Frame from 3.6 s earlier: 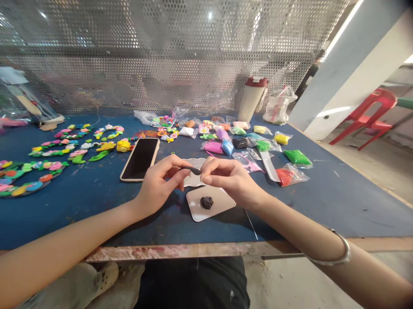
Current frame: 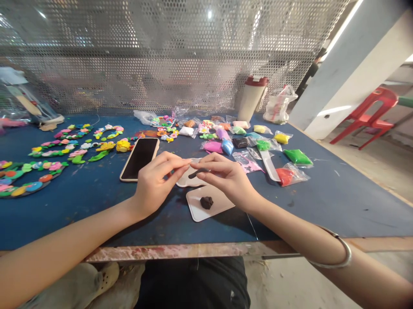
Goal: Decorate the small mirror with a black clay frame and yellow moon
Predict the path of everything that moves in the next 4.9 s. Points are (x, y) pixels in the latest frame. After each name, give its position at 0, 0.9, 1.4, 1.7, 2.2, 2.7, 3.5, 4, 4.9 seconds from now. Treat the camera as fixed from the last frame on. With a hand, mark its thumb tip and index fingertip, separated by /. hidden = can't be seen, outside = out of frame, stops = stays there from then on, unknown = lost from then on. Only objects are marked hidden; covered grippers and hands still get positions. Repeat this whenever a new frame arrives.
black clay strip: (197, 173) (196, 181) (196, 185) (197, 181) (202, 167) (204, 163) (202, 163) (201, 168) (196, 171)
left hand: (185, 166)/(191, 162) (183, 174)/(188, 176) (181, 174)/(189, 177) (180, 175)/(188, 176) (179, 171)/(188, 169) (195, 175)/(188, 179) (186, 166)/(190, 168) (171, 169)/(174, 179) (182, 162)/(184, 171)
right hand: (197, 176)/(189, 165) (201, 182)/(187, 176) (195, 190)/(182, 176) (198, 188)/(188, 170) (202, 170)/(195, 162) (206, 162)/(203, 159) (202, 163)/(206, 165) (203, 159)/(204, 171) (197, 173)/(198, 169)

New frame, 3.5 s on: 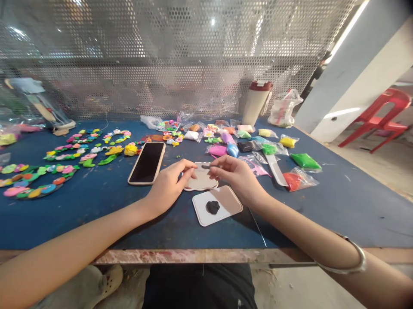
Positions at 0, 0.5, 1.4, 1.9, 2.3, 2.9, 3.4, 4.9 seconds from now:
black clay strip: (208, 167) (207, 172) (202, 175) (208, 173) (199, 177) (192, 171) (196, 180) (199, 171)
left hand: (192, 170)/(196, 172) (177, 173)/(181, 183) (188, 166)/(190, 175) (189, 167)/(189, 178) (206, 187)/(202, 161) (187, 167)/(188, 185) (196, 172)/(194, 193) (199, 176)/(199, 168)
right hand: (208, 167)/(211, 169) (209, 163)/(209, 174) (203, 177)/(204, 173) (208, 166)/(206, 176) (203, 181)/(200, 170) (207, 167)/(208, 160) (209, 167)/(210, 163) (208, 173)/(206, 172)

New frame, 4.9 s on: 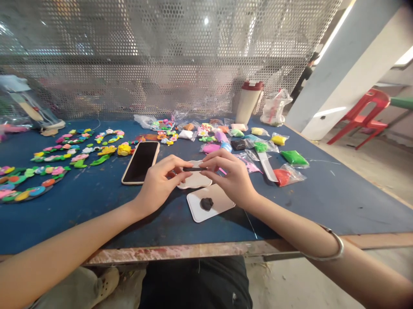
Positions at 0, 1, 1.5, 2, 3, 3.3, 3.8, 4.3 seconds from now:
black clay strip: (193, 169) (193, 171) (192, 169) (194, 169) (195, 169) (197, 171) (196, 182) (196, 179)
left hand: (193, 174)/(193, 166) (189, 173)/(193, 168) (187, 170)/(193, 164) (189, 171)/(191, 166) (190, 171)/(190, 167) (194, 173)/(194, 173) (192, 184)/(196, 182) (193, 182)/(197, 174)
right hand: (202, 171)/(200, 170) (200, 174)/(201, 173) (198, 176)/(198, 168) (200, 174)/(199, 168) (200, 172)/(198, 168) (201, 174)/(198, 172) (206, 180)/(200, 181) (213, 183)/(203, 176)

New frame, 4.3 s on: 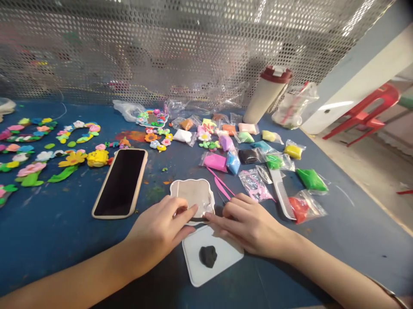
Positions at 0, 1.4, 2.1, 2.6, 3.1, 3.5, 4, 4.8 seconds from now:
black clay strip: (197, 220) (203, 225) (198, 221) (205, 222) stops
left hand: (192, 224)/(197, 209) (195, 226)/(211, 216) (204, 239)/(214, 220) (197, 233)/(210, 211) (199, 236)/(213, 219) (199, 235)/(213, 218) (205, 244)/(213, 215) (208, 242)/(215, 214)
right hand: (220, 230)/(205, 216) (226, 241)/(208, 228) (233, 210)/(219, 203) (242, 237)/(226, 221) (231, 243)/(218, 226) (237, 224)/(221, 212) (233, 235)/(219, 221) (239, 215)/(231, 191)

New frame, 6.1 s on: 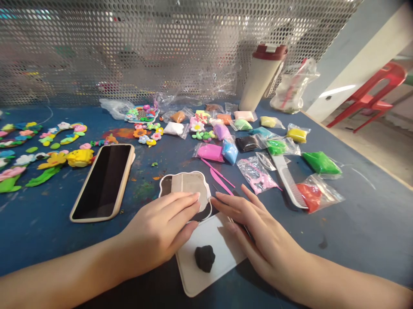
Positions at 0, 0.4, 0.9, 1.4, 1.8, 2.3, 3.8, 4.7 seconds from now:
left hand: (194, 222)/(203, 208) (197, 222)/(208, 207) (189, 225)/(205, 207) (189, 237)/(204, 208) (190, 243)/(206, 208) (193, 242)/(206, 208) (195, 231)/(184, 213) (203, 225)/(186, 214)
right hand: (232, 224)/(215, 205) (228, 224)/(214, 202) (227, 220)/(215, 194) (227, 223)/(214, 200) (226, 224)/(214, 200) (233, 219)/(217, 205) (219, 211)/(206, 200) (217, 205)/(200, 200)

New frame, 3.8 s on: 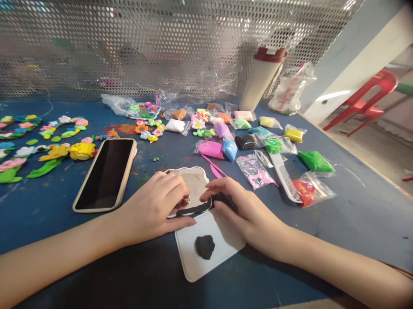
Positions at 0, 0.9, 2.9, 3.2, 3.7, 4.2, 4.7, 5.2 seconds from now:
pink plastic sculpting knife: hidden hidden (217, 188) (219, 184) (201, 176) (206, 164) (212, 175) (210, 178)
left hand: (196, 221)/(185, 205) (204, 215)/(187, 206) (198, 212)/(187, 206) (200, 216)/(190, 204) (197, 203)/(196, 204) (190, 184)/(188, 196) (204, 212)/(190, 201) (202, 212)/(192, 202)
right hand: (219, 202)/(207, 192) (217, 197)/(202, 191) (222, 183)/(221, 193) (222, 180)/(224, 191) (203, 176)/(209, 166) (201, 175)/(205, 163) (209, 181)/(213, 188) (209, 186)/(208, 194)

